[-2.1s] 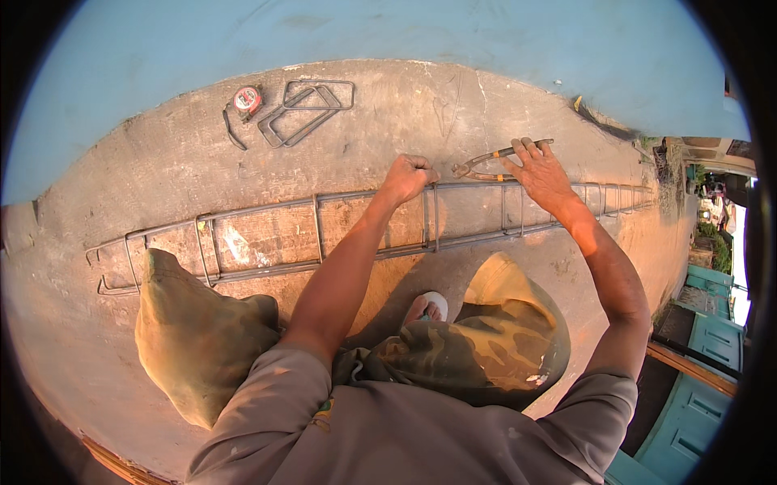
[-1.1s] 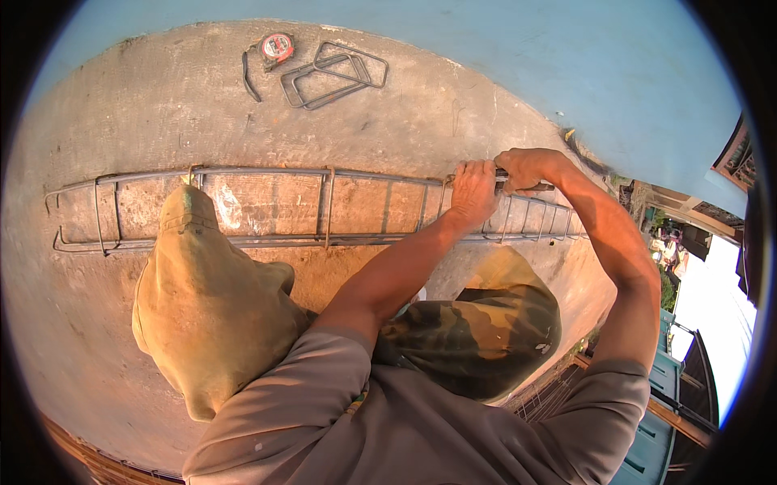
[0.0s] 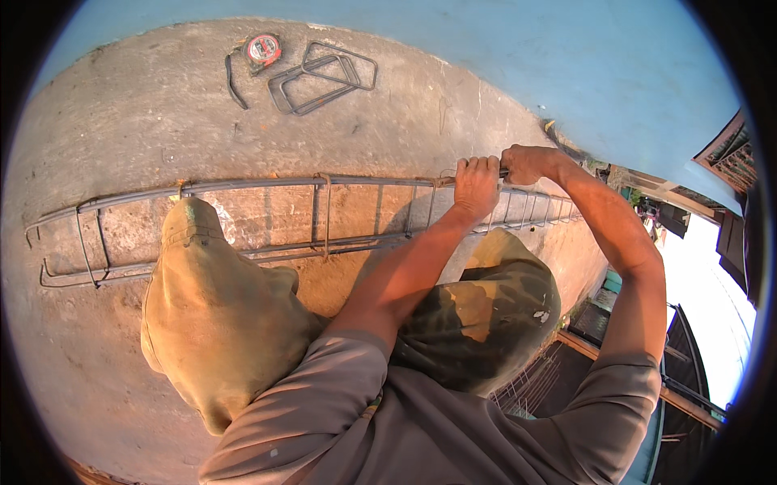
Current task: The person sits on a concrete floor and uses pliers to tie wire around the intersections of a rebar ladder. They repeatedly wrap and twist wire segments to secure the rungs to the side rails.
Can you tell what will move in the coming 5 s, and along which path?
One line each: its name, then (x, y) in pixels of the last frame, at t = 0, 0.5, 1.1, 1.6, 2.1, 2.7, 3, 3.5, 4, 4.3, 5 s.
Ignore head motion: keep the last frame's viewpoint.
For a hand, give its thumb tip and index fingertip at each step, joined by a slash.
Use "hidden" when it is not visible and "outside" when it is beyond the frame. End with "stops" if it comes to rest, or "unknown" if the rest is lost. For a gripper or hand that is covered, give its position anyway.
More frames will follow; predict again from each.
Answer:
long metal pliers with yellow bands: (495, 176) (494, 185) (458, 164) (475, 171) (433, 149) (459, 98) stops
thin piece of tie wire: hidden hidden hidden hidden (450, 109) (475, 78) (464, 122) (437, 141) (446, 138) (452, 136) (478, 181)
left hand: (495, 185)/(493, 165) (486, 195)/(484, 184) (479, 186)/(477, 178) (485, 162)/(477, 138) (458, 116)/(450, 124) (483, 85)/(470, 80) (475, 115)/(469, 123) (442, 129)/(436, 139) (436, 189)/(428, 176) (439, 192)/(428, 179) (439, 194)/(438, 187)
right hand: (511, 181)/(518, 178) (506, 183)/(503, 171) (486, 166)/(486, 152) (500, 191)/(498, 190) (461, 176)/(432, 162) (498, 110)/(497, 96) (468, 134)/(459, 129) (441, 153)/(434, 149) (452, 151)/(444, 146) (454, 151)/(448, 145) (479, 201)/(471, 196)

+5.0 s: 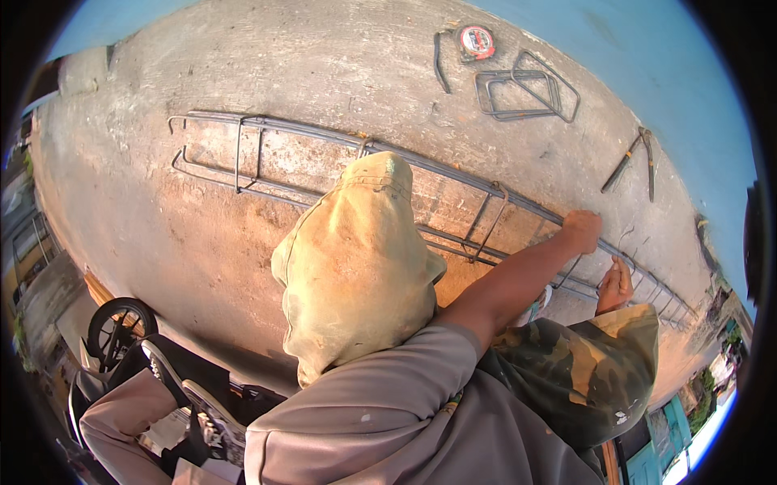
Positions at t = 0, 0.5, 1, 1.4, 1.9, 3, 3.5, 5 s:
thin piece of tie wire: (623, 245) (583, 253) (542, 261) (547, 263) (541, 268) (546, 270) (549, 271) (547, 286)
left hand: (586, 241)/(588, 233) (586, 240)/(582, 227) (566, 260)/(562, 250) (563, 268)/(556, 265) (543, 283)/(541, 274) (544, 276)/(554, 268) (548, 258)/(552, 252) (548, 278)/(542, 275)
right hand: (615, 265)/(612, 257) (538, 344)/(535, 333) (543, 270)/(541, 266) (539, 258)/(535, 258) (539, 261)/(537, 258) (541, 272)/(542, 263) (546, 285)/(542, 279) (620, 191)/(642, 181)

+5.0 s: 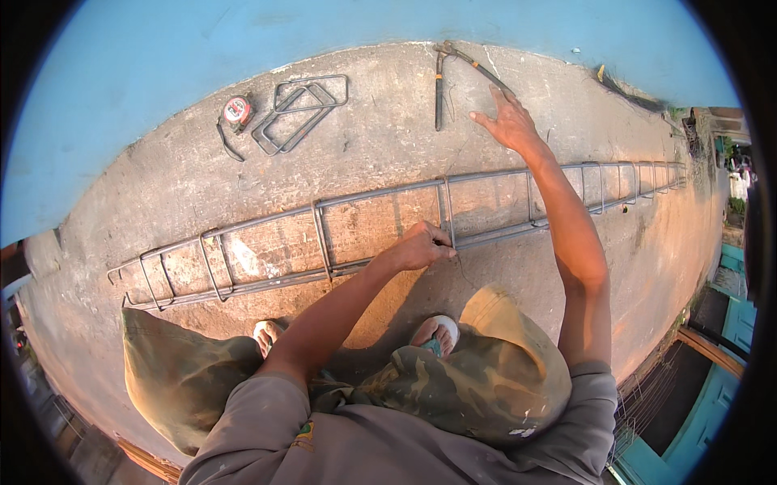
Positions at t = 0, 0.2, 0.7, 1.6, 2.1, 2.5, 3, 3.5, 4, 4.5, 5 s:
long metal pliers with yellow bands: (455, 73) (456, 75) (535, 107) (492, 274) (485, 271) (468, 300) (488, 301) (514, 256) (501, 284) (478, 288) (459, 272)
thin piece of tie wire: (461, 263) (457, 263) (465, 269) (461, 244) (460, 241) (456, 242) hidden hidden hidden hidden hidden
left hand: (454, 254)/(449, 256) (452, 257)/(450, 253) (452, 255)/(453, 253) (466, 231)/(453, 240) (464, 232)/(455, 236) (460, 235)/(451, 235) (489, 292)/(495, 278) (508, 266)/(507, 259) (499, 306)/(505, 296) (488, 301)/(492, 294) (477, 309)/(480, 299)
right hand: (471, 119)/(492, 93) (439, 82)/(473, 58) (534, 86)/(536, 89) (515, 290)/(506, 263) (513, 288)/(506, 270) (470, 310)/(472, 303) (505, 294)/(512, 292) (541, 282)/(547, 253) (516, 309)/(527, 304) (492, 318)/(503, 305) (475, 327)/(475, 322)

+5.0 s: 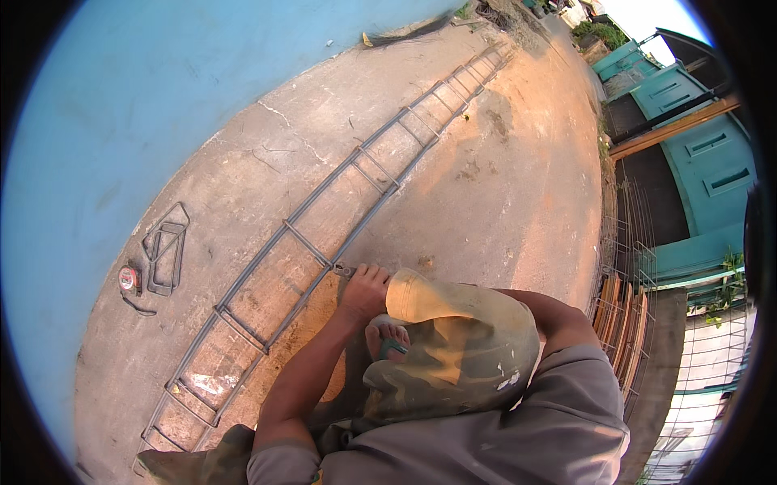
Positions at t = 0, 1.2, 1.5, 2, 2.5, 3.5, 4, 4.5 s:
long metal pliers with yellow bands: (358, 276) (389, 306) (371, 248) (322, 229) (314, 226) (321, 223) stops
thin piece of tie wire: hidden hidden (342, 212) (290, 221) (284, 222) (202, 201) (294, 263) (253, 301)
left hand: (393, 291)/(390, 283) (385, 314)/(385, 297) (346, 214)/(333, 227) (301, 225)/(306, 238) (278, 222)/(287, 221) (193, 195)/(200, 204) (227, 293)/(226, 299) (229, 296)/(235, 301)
right hand: (408, 305)/(407, 302) (402, 319)/(401, 314) (392, 277)/(396, 264) (363, 243)/(349, 232) (357, 241)/(344, 222) (225, 209)/(230, 211) (299, 263)/(314, 259) (260, 306)/(262, 305)

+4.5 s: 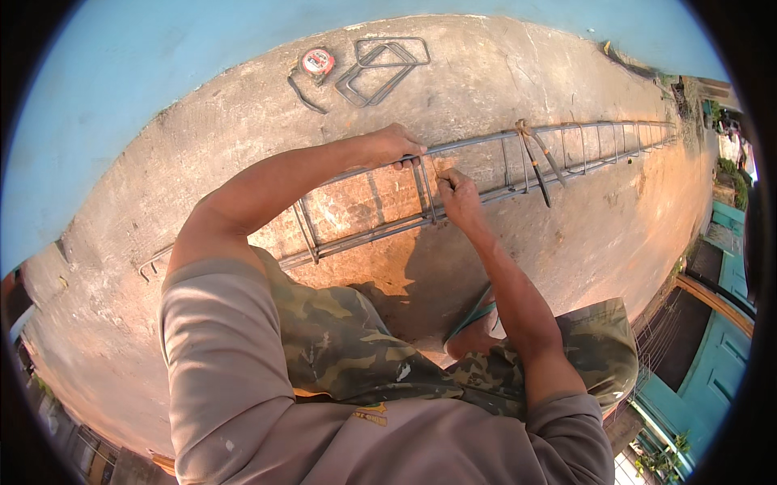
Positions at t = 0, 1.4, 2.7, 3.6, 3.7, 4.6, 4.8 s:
long metal pliers with yellow bands: (537, 158) (537, 158) (537, 158) (537, 158) (537, 158) (508, 138) (478, 124)
thin piece of tie wire: (435, 170) (412, 151) (410, 142) (415, 153) (413, 150) (419, 149) (420, 148)
left hand: (426, 151)/(423, 159) (402, 163)/(403, 146) (424, 159)/(401, 127) (419, 141)/(417, 133) (420, 144)/(419, 135) (410, 153)/(413, 144) (411, 152)/(413, 144)
right hand: (440, 179)/(440, 179) (414, 156)/(414, 160) (424, 147)/(425, 143) (396, 169)/(403, 158) (388, 178)/(394, 161) (538, 149)/(524, 135) (511, 125)/(486, 114)

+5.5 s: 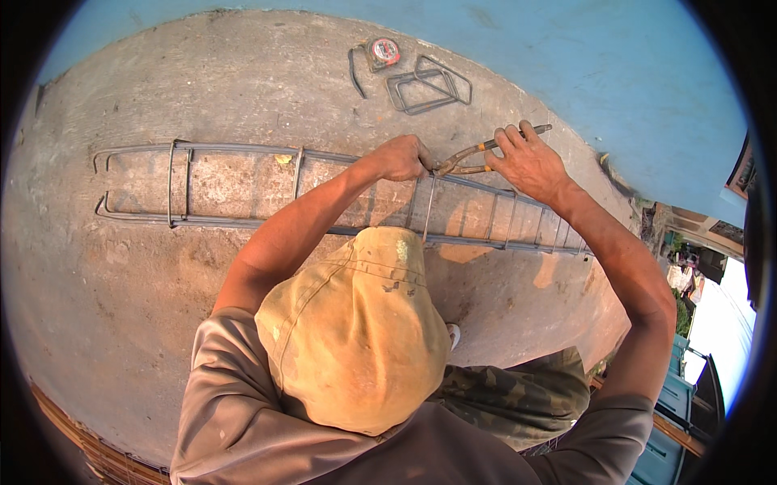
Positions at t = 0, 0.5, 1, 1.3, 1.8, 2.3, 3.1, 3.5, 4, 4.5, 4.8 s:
long metal pliers with yellow bands: (480, 158) (471, 161) (496, 152) (501, 159) (500, 156) (496, 164) (559, 214) (530, 206) stops
left hand: (428, 179)/(427, 170) (454, 190)/(453, 141) (495, 169)/(491, 151) (497, 179)/(492, 168) (494, 182)/(485, 170) (493, 193)/(486, 173) (472, 129)/(481, 103) (517, 135)/(510, 110) (506, 142)/(500, 120) stops
right hand: (507, 162)/(495, 151) (512, 178)/(507, 164) (528, 151)/(528, 142) (518, 152)/(515, 139) (509, 155)/(515, 145) (505, 177)/(508, 172) (550, 242)/(556, 228) (572, 187)/(574, 187) (585, 159)/(590, 158) stops

